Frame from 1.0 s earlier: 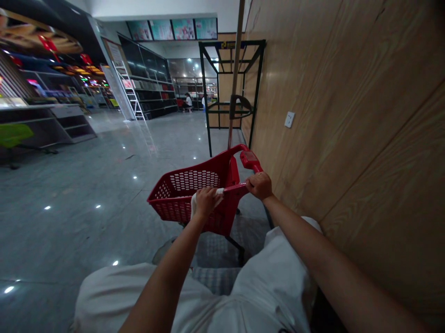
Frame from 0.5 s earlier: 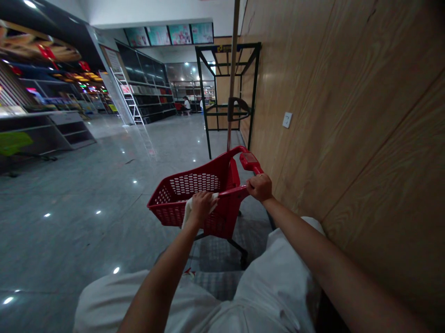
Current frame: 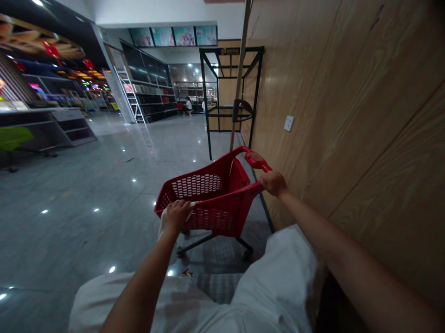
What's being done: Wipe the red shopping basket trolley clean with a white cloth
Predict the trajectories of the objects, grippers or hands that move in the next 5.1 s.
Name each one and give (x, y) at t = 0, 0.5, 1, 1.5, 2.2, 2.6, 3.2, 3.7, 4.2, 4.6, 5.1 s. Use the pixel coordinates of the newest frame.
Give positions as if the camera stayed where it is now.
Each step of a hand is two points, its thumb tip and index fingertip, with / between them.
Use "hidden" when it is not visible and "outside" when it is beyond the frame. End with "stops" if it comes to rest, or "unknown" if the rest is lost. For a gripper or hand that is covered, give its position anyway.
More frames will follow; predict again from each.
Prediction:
white cloth: (169, 218) (203, 211) (187, 219) (188, 221) (176, 222) (203, 211) (201, 214) (178, 220) (182, 219) (203, 212) (172, 223)
left hand: (194, 207)/(192, 205) (224, 199)/(222, 199) (212, 203)/(209, 206) (213, 209)/(209, 209) (201, 209)/(198, 210) (226, 200)/(222, 202) (228, 199)/(221, 201) (208, 208)/(200, 209) (207, 208)/(202, 209) (226, 201)/(222, 199) (197, 210)/(193, 212)
right hand: (260, 178)/(263, 182) (231, 198)/(230, 188) (235, 202)/(237, 194) (237, 203)/(238, 195) (231, 204)/(232, 196) (231, 200)/(232, 196) (232, 198)/(233, 196) (230, 203)/(232, 196) (231, 204)/(233, 197) (230, 200)/(230, 196) (234, 202)/(235, 196)

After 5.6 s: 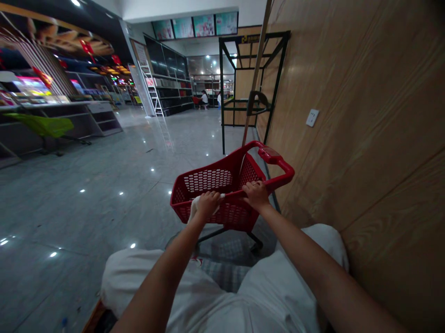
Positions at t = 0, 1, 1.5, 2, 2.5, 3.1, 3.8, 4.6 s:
red shopping basket trolley: (227, 189) (234, 184) (237, 185) (244, 184) (247, 186) (246, 183) (240, 183) (234, 182)
white cloth: (199, 206) (192, 212) (204, 220) (204, 207) (218, 211) (233, 216) (225, 216) (228, 218)
left hand: (220, 199)/(218, 199) (209, 206)/(212, 204) (220, 217)/(221, 210) (225, 206)/(223, 208) (228, 211)/(226, 208) (240, 215)/(238, 211) (248, 211)/(242, 209) (233, 202)/(234, 197)
right hand: (242, 198)/(244, 191) (256, 189)/(255, 180) (243, 205)/(234, 196) (236, 216)/(234, 213) (242, 220)/(244, 217) (245, 217)/(247, 214) (247, 215)/(250, 210) (241, 216)/(241, 212)

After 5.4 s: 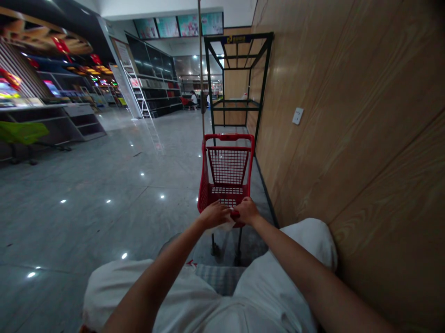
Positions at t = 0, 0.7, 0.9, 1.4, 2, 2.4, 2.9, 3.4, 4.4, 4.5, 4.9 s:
white cloth: (222, 223) (213, 222) (213, 220) (209, 218) (208, 217) (214, 219) (216, 218) (213, 218) (207, 218) (208, 217) (217, 218)
left hand: (231, 220)/(232, 213) (222, 217)/(219, 212) (226, 215)/(223, 213) (219, 213)/(216, 211) (219, 213)/(215, 212) (222, 215)/(218, 212) (232, 214)/(229, 212) (232, 215)/(226, 212) (214, 213)/(211, 211) (219, 212)/(213, 212) (225, 213)/(222, 212)

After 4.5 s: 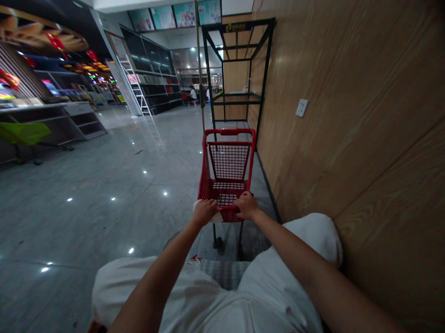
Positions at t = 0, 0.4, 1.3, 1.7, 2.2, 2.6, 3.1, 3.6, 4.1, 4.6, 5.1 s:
white cloth: (210, 214) (220, 214) (211, 214) (222, 214) (220, 214) (216, 212) (220, 213) (214, 214) (217, 212) (216, 212) (218, 216)
left hand: (221, 209)/(216, 208) (228, 209)/(224, 208) (221, 209)/(217, 207) (230, 211)/(227, 207) (237, 210)/(234, 207) (223, 207)/(219, 205) (226, 210)/(223, 206) (219, 209)/(217, 207) (221, 208)/(221, 205) (225, 210)/(225, 204) (210, 208)/(210, 213)
right hand: (235, 214)/(235, 209) (236, 213)/(236, 209) (236, 213)/(236, 209) (237, 211)/(237, 208) (238, 210)/(238, 208) (240, 210)/(238, 205) (242, 211)/(241, 207) (241, 213)/(240, 208) (217, 194)/(222, 197) (236, 212)/(232, 199) (225, 209)/(224, 200)

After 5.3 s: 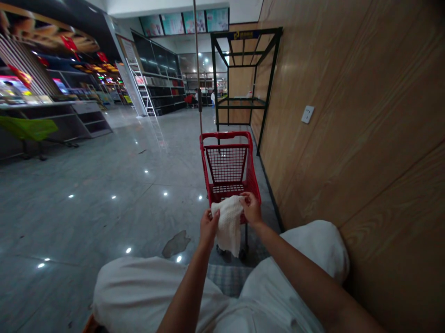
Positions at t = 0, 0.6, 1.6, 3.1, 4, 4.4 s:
white cloth: (228, 222) (230, 215) (235, 216) (235, 213) (249, 210) (256, 208)
left hand: (220, 211)/(217, 212) (224, 213)/(219, 203) (223, 201)/(219, 190) (212, 200)/(211, 187) (222, 199)/(213, 186) (219, 200)/(214, 186)

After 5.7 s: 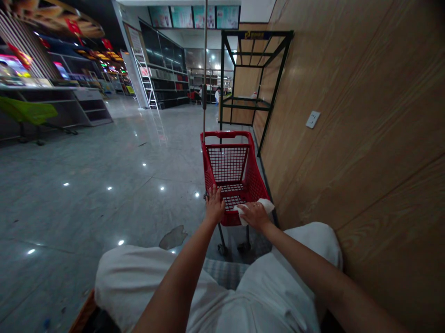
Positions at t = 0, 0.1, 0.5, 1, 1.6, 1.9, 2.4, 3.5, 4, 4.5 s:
white cloth: (255, 210) (246, 212) (253, 210) (255, 211) (256, 210) (248, 211) (250, 211) (258, 208) (252, 211) (253, 210)
right hand: (240, 216)/(237, 207) (229, 217)/(226, 207) (251, 215)/(248, 205) (251, 214)/(247, 208) (254, 211)/(250, 206) (232, 217)/(230, 209) (239, 218)/(235, 208) (249, 212)/(247, 208) (240, 214)/(233, 209) (238, 215)/(232, 209)

